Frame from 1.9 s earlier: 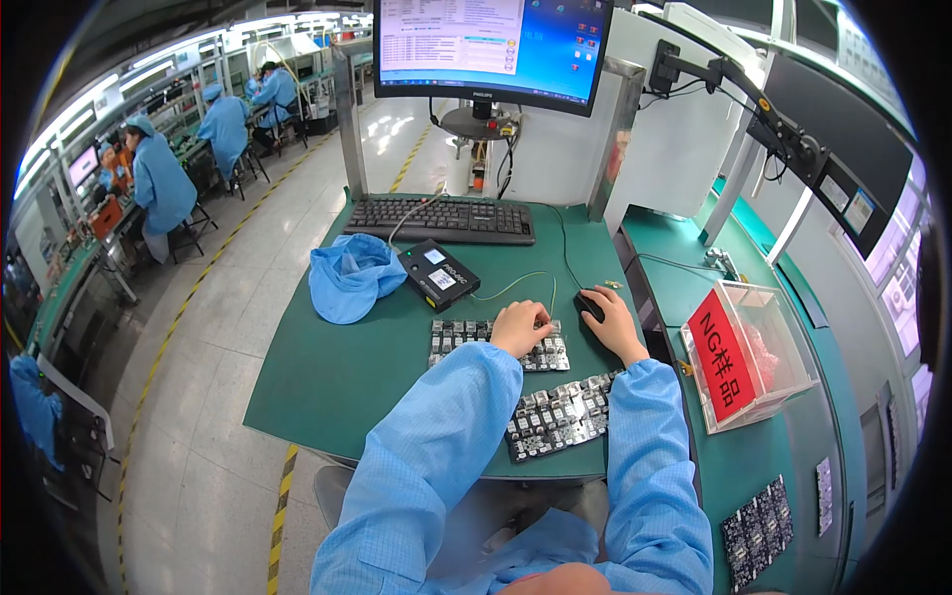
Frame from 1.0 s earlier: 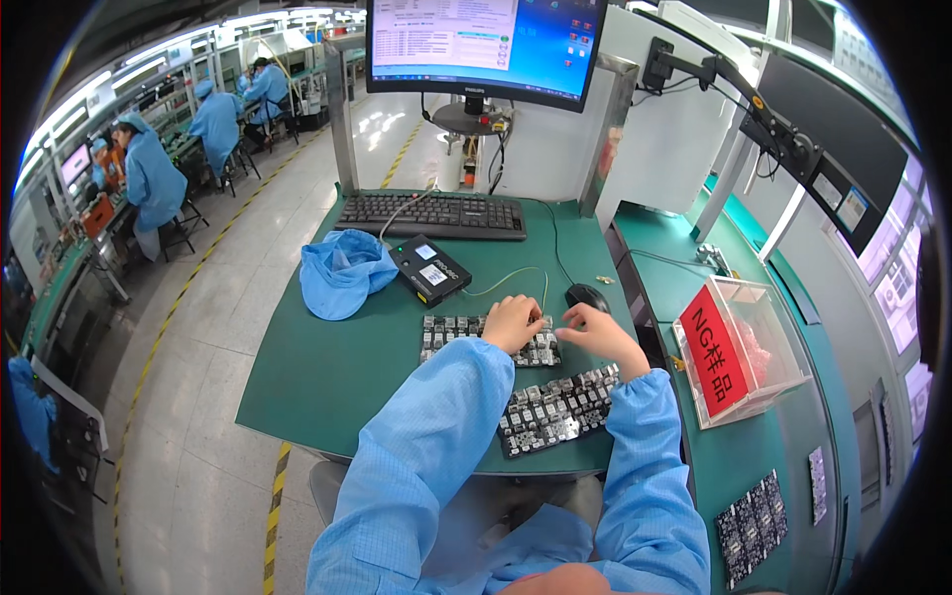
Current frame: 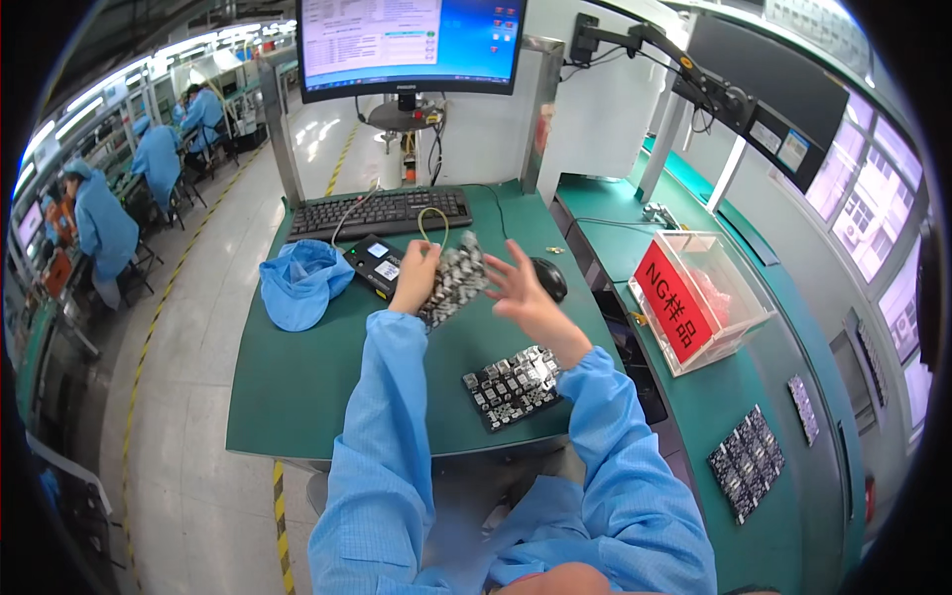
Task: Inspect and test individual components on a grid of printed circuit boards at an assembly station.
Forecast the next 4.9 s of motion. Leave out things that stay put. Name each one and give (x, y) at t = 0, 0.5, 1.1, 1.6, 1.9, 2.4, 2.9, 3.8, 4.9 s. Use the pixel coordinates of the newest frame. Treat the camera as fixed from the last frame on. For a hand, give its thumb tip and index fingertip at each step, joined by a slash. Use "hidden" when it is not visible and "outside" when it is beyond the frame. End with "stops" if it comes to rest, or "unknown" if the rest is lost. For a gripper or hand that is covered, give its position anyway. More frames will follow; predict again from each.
circuit board panel: (451, 283) (454, 260) (823, 448) (819, 477) (822, 471) (818, 451) stops
circuit board panel: (516, 385) (516, 385) (516, 385) (516, 385) (516, 385) (516, 385) (508, 366) (454, 333) (452, 332)
yellow-green test probe cable: (433, 210) (396, 215) (438, 232) (411, 247) (407, 248) (420, 243) (443, 265) (433, 266) (447, 279)
left hand: (436, 246)/(428, 248) (398, 230)/(402, 229) (403, 260)/(404, 262) (373, 283)/(373, 285) (369, 281)/(368, 283) (417, 298)/(414, 297) (432, 333)/(425, 330) (404, 322)/(398, 322) (408, 327)/(398, 325)
right hand: (492, 305)/(507, 240) (473, 292)/(474, 271) (817, 472)/(820, 465) (806, 487)/(813, 478) (809, 473)/(817, 471) (793, 396)/(795, 384) (501, 398)/(484, 358) (450, 359)/(438, 308) (456, 340)/(451, 303)

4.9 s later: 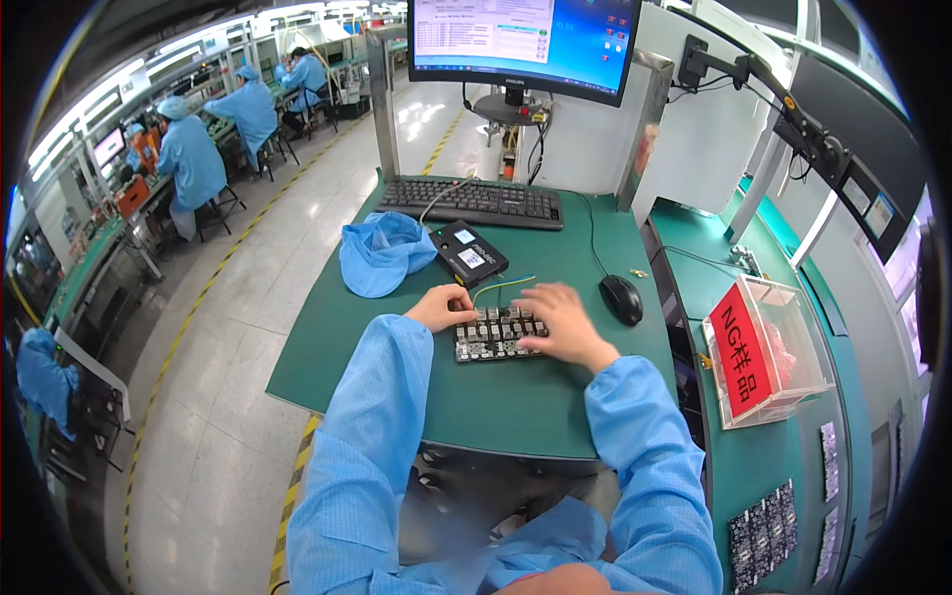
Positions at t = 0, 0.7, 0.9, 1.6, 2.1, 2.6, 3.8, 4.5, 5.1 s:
right hand: (520, 341)/(523, 303) (609, 299)/(614, 279) (610, 295)/(617, 272) (659, 293)/(663, 302) (653, 298)/(654, 314) stops

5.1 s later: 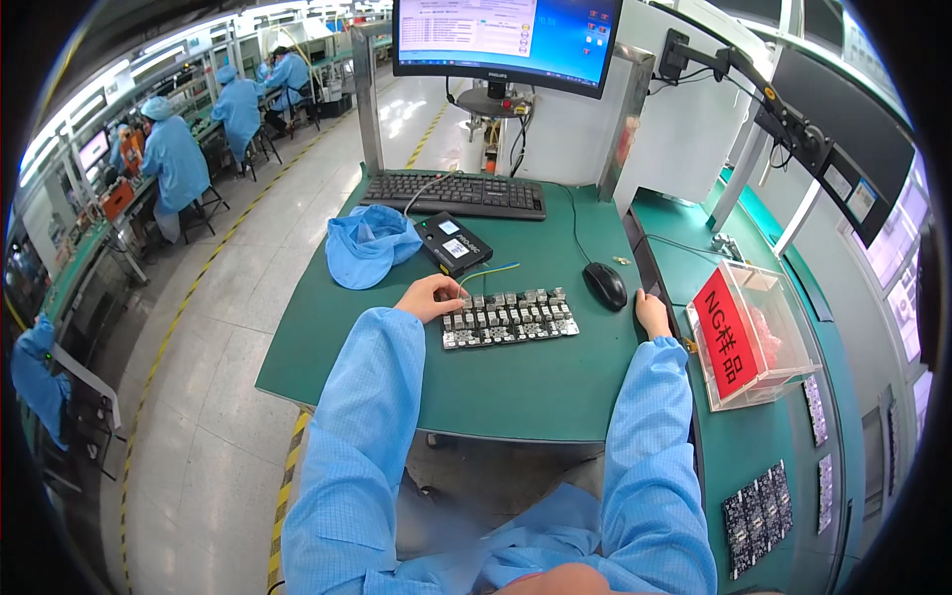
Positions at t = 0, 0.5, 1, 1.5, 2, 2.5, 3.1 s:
right hand: (639, 288)/(640, 303) (638, 288)/(641, 306) (638, 290)/(642, 304) (639, 289)/(643, 298) (639, 290)/(643, 299) (639, 269)/(646, 255) (596, 283)/(598, 263)

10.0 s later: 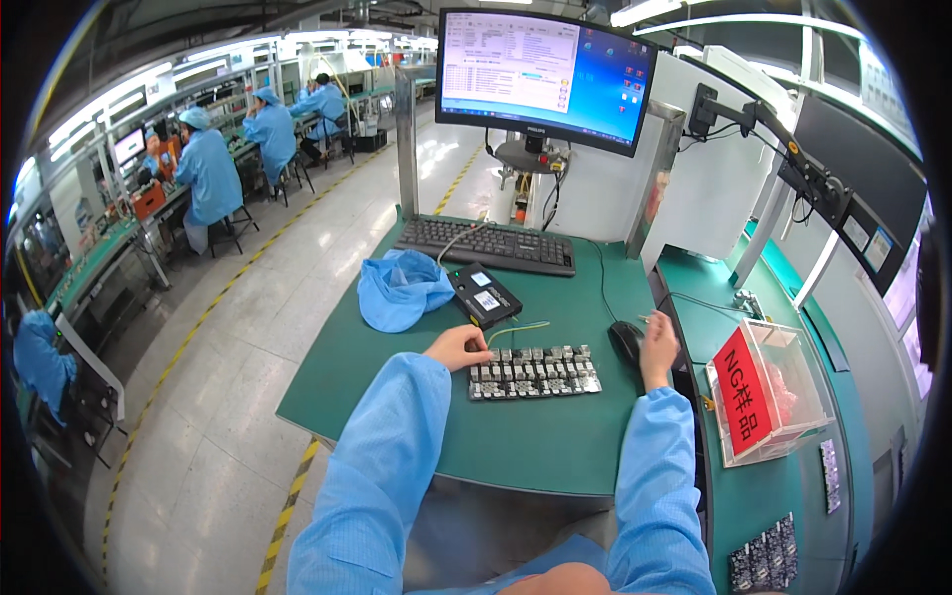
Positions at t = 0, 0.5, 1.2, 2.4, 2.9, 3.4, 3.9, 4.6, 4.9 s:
yellow-green test probe cable: (538, 324) (543, 322) (540, 323) (559, 315) (566, 322) stops
left hand: (492, 356)/(479, 352) (494, 356)/(482, 351) (493, 356)/(480, 351) (521, 351)/(510, 350) stops
right hand: (655, 319)/(656, 313) (680, 316)/(667, 324) (620, 338)/(624, 322) (620, 342)/(624, 325) (619, 342)/(623, 324) (621, 342)/(625, 324) (621, 342)/(625, 325) (620, 340)/(625, 322) (628, 331)/(637, 315)

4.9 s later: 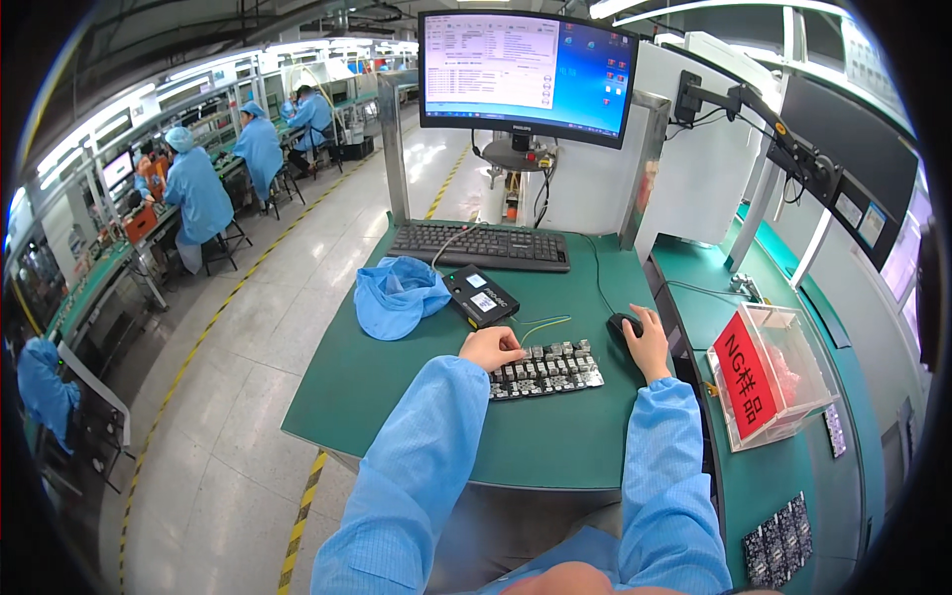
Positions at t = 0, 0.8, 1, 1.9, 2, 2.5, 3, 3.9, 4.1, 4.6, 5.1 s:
right hand: (625, 324)/(633, 307) (619, 332)/(619, 320) stops

